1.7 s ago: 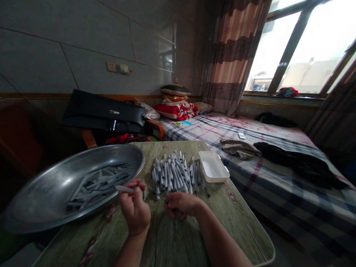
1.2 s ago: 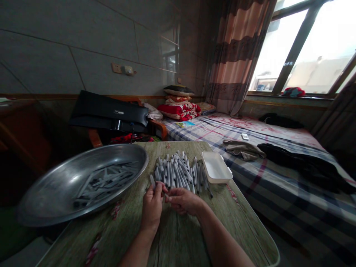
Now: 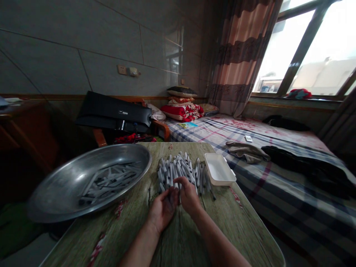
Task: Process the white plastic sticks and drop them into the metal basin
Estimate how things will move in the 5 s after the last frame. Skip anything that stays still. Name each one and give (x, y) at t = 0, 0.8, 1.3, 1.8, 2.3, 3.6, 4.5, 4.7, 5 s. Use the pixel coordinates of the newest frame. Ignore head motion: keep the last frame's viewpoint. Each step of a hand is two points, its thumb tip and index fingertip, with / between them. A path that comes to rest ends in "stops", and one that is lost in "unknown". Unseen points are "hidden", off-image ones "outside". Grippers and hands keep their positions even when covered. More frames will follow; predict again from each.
white plastic stick: (170, 199) (119, 176) hidden hidden hidden hidden hidden hidden hidden
white plastic stick: hidden hidden hidden hidden hidden (161, 188) (159, 186) (168, 196) (181, 201)
left hand: (171, 191)/(172, 188) (118, 169)/(120, 164) unknown
right hand: (182, 190)/(174, 183) (196, 183)/(192, 178) (197, 183)/(195, 182) (198, 183)/(196, 183) (193, 182)/(190, 184) (177, 183)/(174, 190) (182, 178)/(180, 191) (181, 178)/(179, 185) (183, 177)/(177, 185)

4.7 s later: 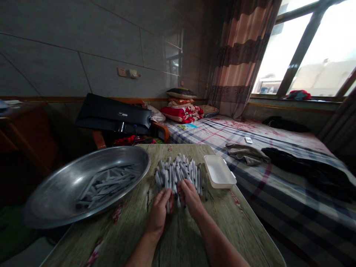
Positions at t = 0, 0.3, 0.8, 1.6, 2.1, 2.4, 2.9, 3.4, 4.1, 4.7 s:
white plastic stick: (167, 200) (181, 206) (177, 225) (179, 226) (178, 227) (184, 196) (176, 209) (160, 190) (160, 186) (162, 186)
left hand: (173, 190)/(173, 195) (182, 198)/(184, 199) (182, 192)/(182, 190) (185, 191)/(183, 193) (185, 191)/(183, 195) (190, 197)/(188, 190) (173, 190)/(173, 186) (156, 186)/(154, 182) (163, 184)/(161, 184) (164, 184)/(162, 184)
right hand: (181, 181)/(178, 188) (183, 180)/(176, 189) (179, 184)/(175, 194) (182, 181)/(179, 191) (182, 181)/(178, 191) (187, 178)/(183, 188) (186, 187)/(185, 182) (172, 191)/(174, 204) (176, 186)/(177, 196) (182, 182)/(179, 190)

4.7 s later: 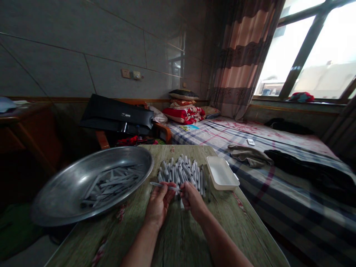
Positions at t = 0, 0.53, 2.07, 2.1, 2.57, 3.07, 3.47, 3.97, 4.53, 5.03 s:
white plastic stick: (165, 186) (165, 186) (171, 202) (173, 204) (174, 203) (170, 198) (135, 178) hidden hidden hidden
left hand: (168, 185)/(166, 185) (167, 184)/(165, 184) (172, 188)/(175, 188) (174, 189)/(176, 187) (177, 192)/(178, 190) (171, 187)/(171, 185) (133, 168)/(133, 165) (151, 173)/(141, 165) (185, 199)/(183, 195) (181, 196)/(181, 191)
right hand: (185, 182)/(182, 191) (181, 185)/(179, 192) (186, 188)/(183, 186) (186, 188)/(183, 186) (181, 189)/(175, 194) (194, 185)/(189, 182) (194, 190)/(193, 179) (200, 187)/(196, 178) (201, 188)/(194, 180) unknown

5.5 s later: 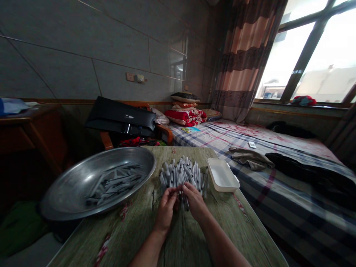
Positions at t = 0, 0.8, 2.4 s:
white plastic stick: (177, 190) (166, 198) (170, 203)
left hand: (179, 192)/(179, 190) (171, 192)/(175, 189) (169, 188)/(172, 190)
right hand: (183, 186)/(181, 188) (184, 189)/(185, 189) (170, 197)/(174, 206)

